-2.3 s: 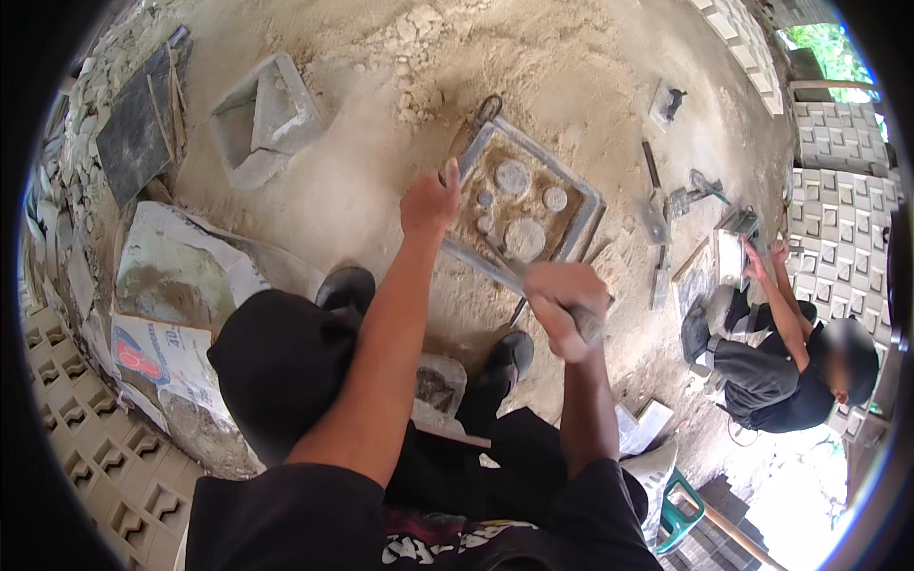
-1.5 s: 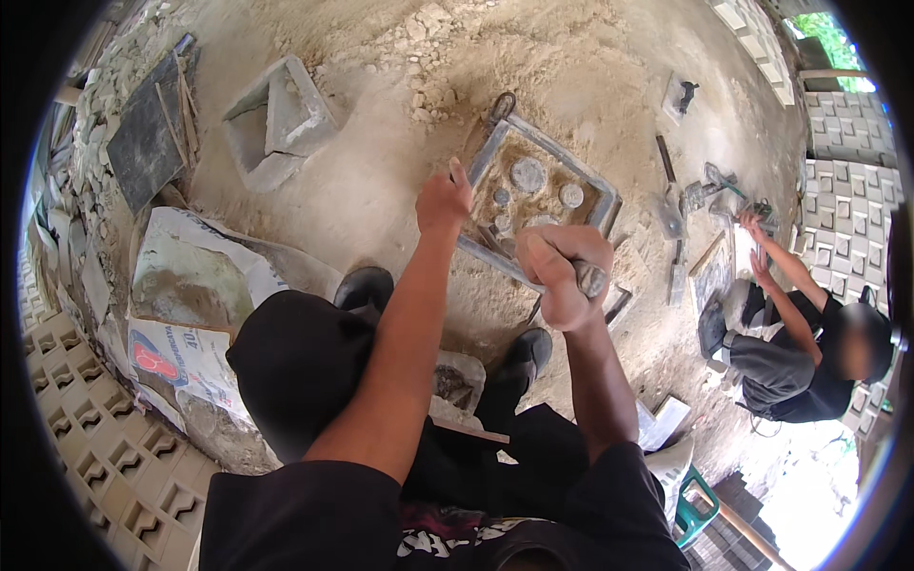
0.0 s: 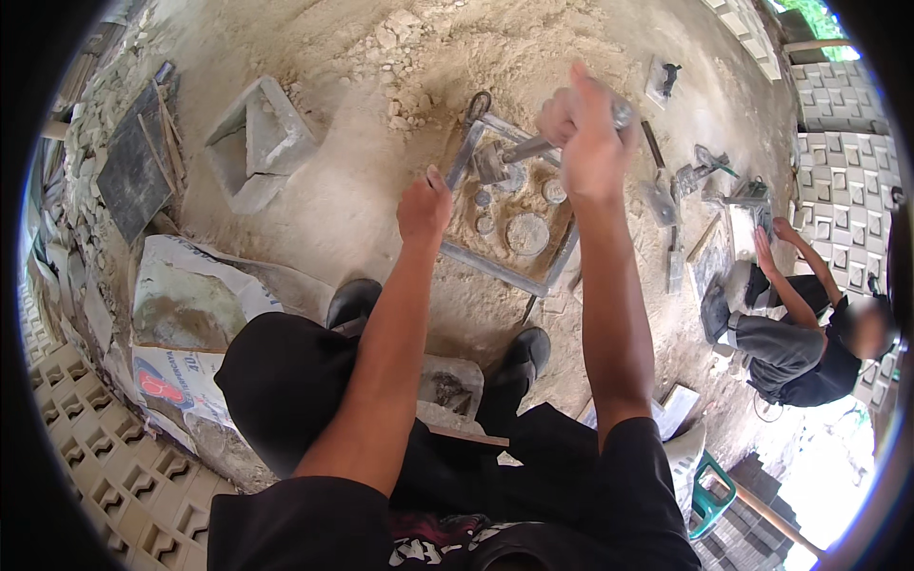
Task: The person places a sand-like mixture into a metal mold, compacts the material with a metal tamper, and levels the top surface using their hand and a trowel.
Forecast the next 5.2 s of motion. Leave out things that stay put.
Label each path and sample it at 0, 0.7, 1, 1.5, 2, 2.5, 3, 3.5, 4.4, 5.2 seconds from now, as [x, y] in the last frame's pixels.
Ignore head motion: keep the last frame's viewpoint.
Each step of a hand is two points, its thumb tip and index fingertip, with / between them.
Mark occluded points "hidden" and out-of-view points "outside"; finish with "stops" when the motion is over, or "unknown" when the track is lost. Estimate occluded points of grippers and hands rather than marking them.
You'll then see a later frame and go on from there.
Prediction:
metal tamper with flat head: [537, 146] [585, 215] [573, 228] [558, 235] [601, 221] [620, 219] [611, 214] [687, 206] [578, 257] [579, 261]
large rectangular float trowel: [614, 296] [614, 296] [614, 296] [614, 296] [614, 296] [614, 296] [614, 296] [614, 296] [614, 296] [691, 314]
left hand: [435, 168]/[432, 192] [434, 169]/[431, 188] [435, 169]/[429, 186] [435, 169]/[428, 189] [433, 169]/[427, 190] [434, 168]/[426, 188] [435, 166]/[427, 185] [467, 174]/[445, 150] [496, 184]/[494, 134] [510, 134]/[495, 98]
right hand: [570, 75]/[574, 133] [682, 178]/[637, 216] [694, 199]/[637, 213] [628, 192]/[587, 248] [664, 161]/[641, 217] [707, 168]/[663, 207] [640, 169]/[618, 200] [657, 118]/[651, 161] [573, 212]/[579, 208] [605, 276]/[615, 277]

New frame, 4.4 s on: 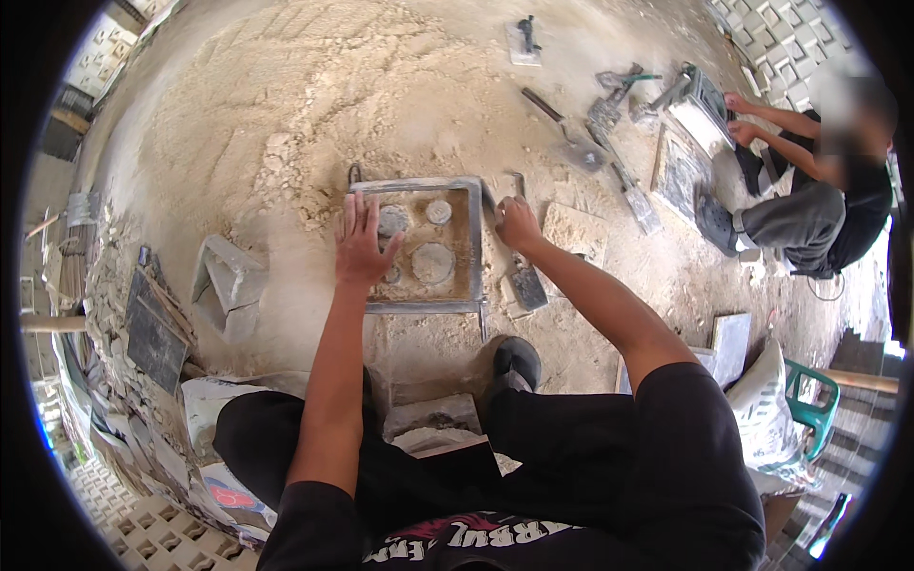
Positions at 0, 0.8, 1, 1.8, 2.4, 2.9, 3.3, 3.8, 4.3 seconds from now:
large rectangular float trowel: [574, 240] [575, 245] [588, 252] [497, 156] [418, 127] [439, 108] [453, 109] [432, 235] [438, 243]
left hand: [398, 234]/[372, 196] [385, 188]/[359, 166] [373, 195]/[351, 176] [351, 183]/[343, 202] [350, 197]/[350, 214] [356, 195]/[354, 212] [345, 191]/[352, 195] [342, 217]/[360, 205] [351, 224]/[365, 213]
right hand: [498, 214]/[504, 207] [570, 254]/[584, 248] [585, 238]/[598, 232] [507, 157]/[529, 160] [417, 137]/[436, 136] [429, 123]/[447, 116] [445, 115]/[462, 108] [414, 243]/[437, 221] [410, 245]/[430, 218]

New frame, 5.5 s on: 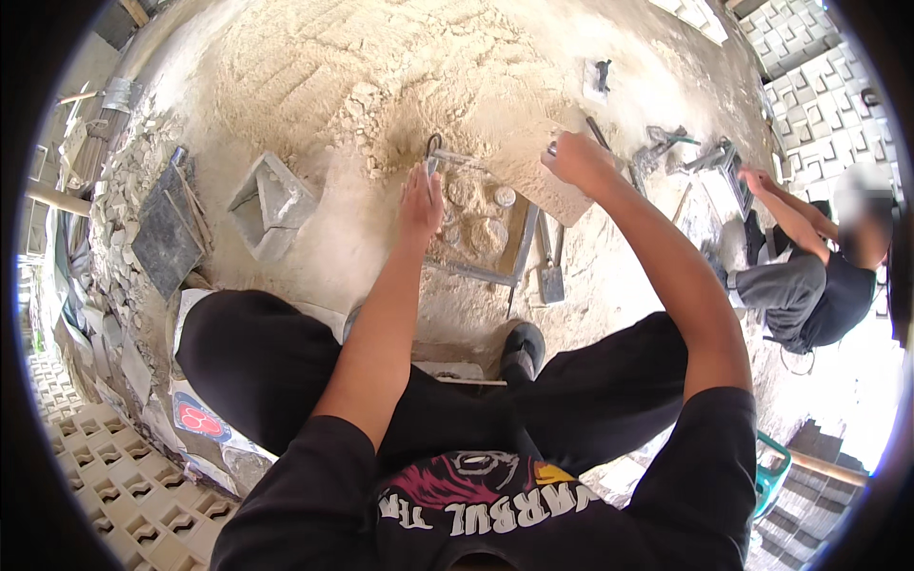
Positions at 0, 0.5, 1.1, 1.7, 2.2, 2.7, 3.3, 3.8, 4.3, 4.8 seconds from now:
large rectangular float trowel: [546, 174] [515, 143] [472, 116] [514, 183] [498, 209] [510, 214] [556, 222] [587, 209] [608, 211] [612, 213]
left hand: [436, 179]/[423, 163] [446, 161]/[430, 145] [443, 162]/[425, 149] [423, 156]/[411, 146] [427, 188]/[436, 178] [436, 187]/[440, 183] [508, 226]/[507, 205] [450, 204]/[424, 179] [495, 187]/[467, 162] [457, 220]/[437, 192]
right hand: [546, 161]/[558, 158] [512, 138]/[525, 136] [469, 112]/[481, 114] [514, 182]/[531, 179] [480, 215]/[496, 203] [491, 216]/[506, 203] [547, 225]/[549, 213] [575, 208]/[578, 203] [606, 206]/[617, 195] [608, 205]/[620, 196]

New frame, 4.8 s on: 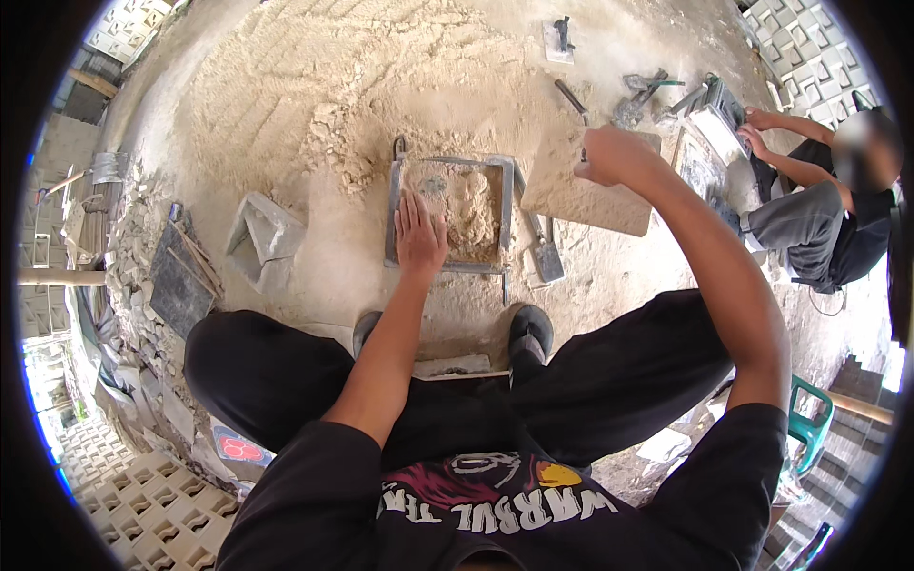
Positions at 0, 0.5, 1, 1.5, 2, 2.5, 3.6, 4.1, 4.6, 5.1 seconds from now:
large rectangular float trowel: [591, 180] [571, 172] [588, 181] [588, 162] [538, 127] [436, 120] [528, 124] [597, 147] [628, 147] [615, 149]
left hand: [441, 216]/[415, 192] [471, 222]/[441, 196] [508, 221]/[496, 186] [458, 160]/[434, 132] [412, 146]/[392, 139] [409, 150]/[391, 146] [463, 174]/[443, 153] [495, 190]/[462, 162] [513, 204]/[498, 171] [495, 252]/[497, 220]
right hand: [584, 172]/[598, 160] [569, 167]/[581, 155] [583, 174]/[594, 164] [584, 151]/[599, 148] [540, 129]/[554, 127] [433, 129]/[447, 124] [532, 149]/[540, 148] [604, 145]/[621, 153] [640, 139]/[659, 152] [631, 140]/[652, 148]

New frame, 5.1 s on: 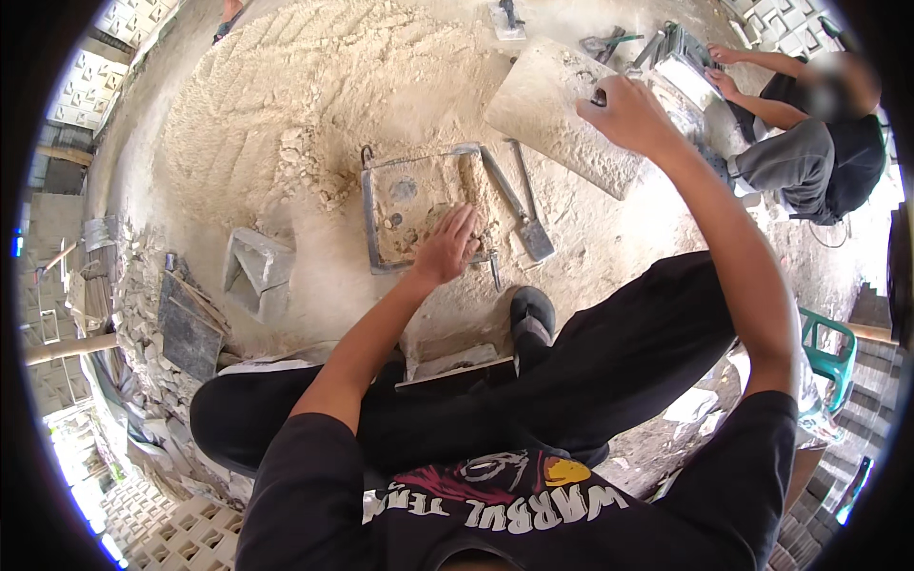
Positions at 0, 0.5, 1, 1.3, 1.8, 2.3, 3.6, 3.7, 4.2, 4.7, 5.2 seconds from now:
large rectangular float trowel: [571, 114] [531, 107] [541, 113] [556, 118] [560, 129] [560, 122] [549, 118] [549, 119] [560, 126] [562, 126] [573, 127]
left hand: [478, 240]/[474, 209] [411, 266]/[395, 233] [483, 268]/[462, 231] [491, 233]/[488, 197] [483, 191]/[472, 156] [496, 253]/[503, 215] [425, 238]/[426, 232] [429, 243]/[429, 239] [429, 241]/[420, 228] [419, 239]/[395, 207] [459, 176]/[417, 161]
right hand: [585, 102]/[610, 105] [539, 93]/[563, 85] [545, 95]/[574, 92] [562, 106]/[584, 99] [568, 118]/[589, 115] [566, 112]/[587, 109] [551, 98]/[574, 92] [549, 99]/[574, 93] [559, 110]/[583, 105] [565, 112]/[583, 107] [581, 118]/[599, 117]

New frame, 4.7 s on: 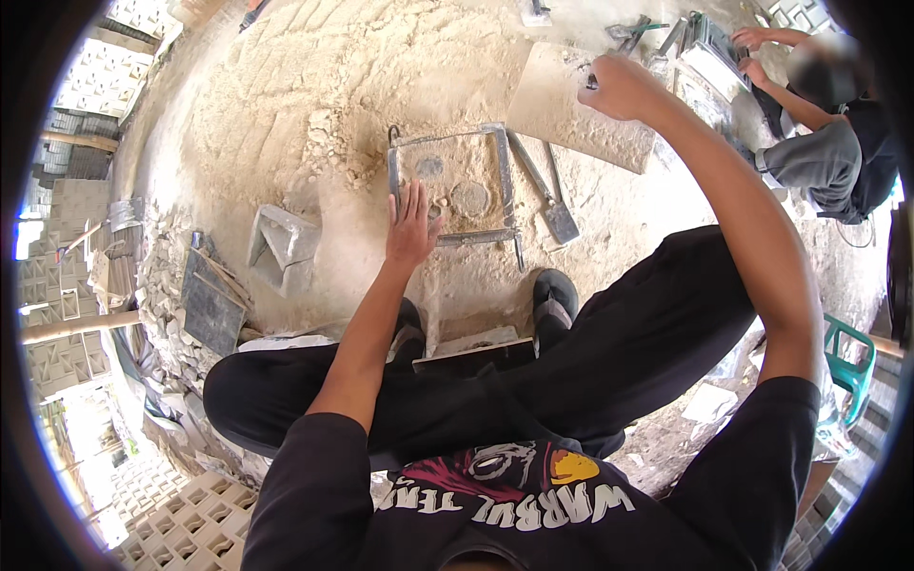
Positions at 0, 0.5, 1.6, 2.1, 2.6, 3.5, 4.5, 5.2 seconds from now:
large rectangular float trowel: [586, 106] [598, 108] [598, 110] [588, 131] [570, 132] [570, 135] [560, 139] [558, 144]
left hand: [444, 218]/[421, 185] [485, 157]/[444, 141] [516, 217]/[509, 178] [440, 224]/[434, 192] [438, 209]/[435, 197] [455, 182]/[457, 181] [455, 202]/[441, 185] [452, 216]/[426, 186]
right hand: [589, 92]/[607, 87] [605, 99]/[623, 99] [605, 101]/[622, 99] [588, 122]/[604, 117] [570, 126]/[584, 117] [566, 135]/[577, 124] [554, 143]/[563, 133] [555, 145]/[566, 132]

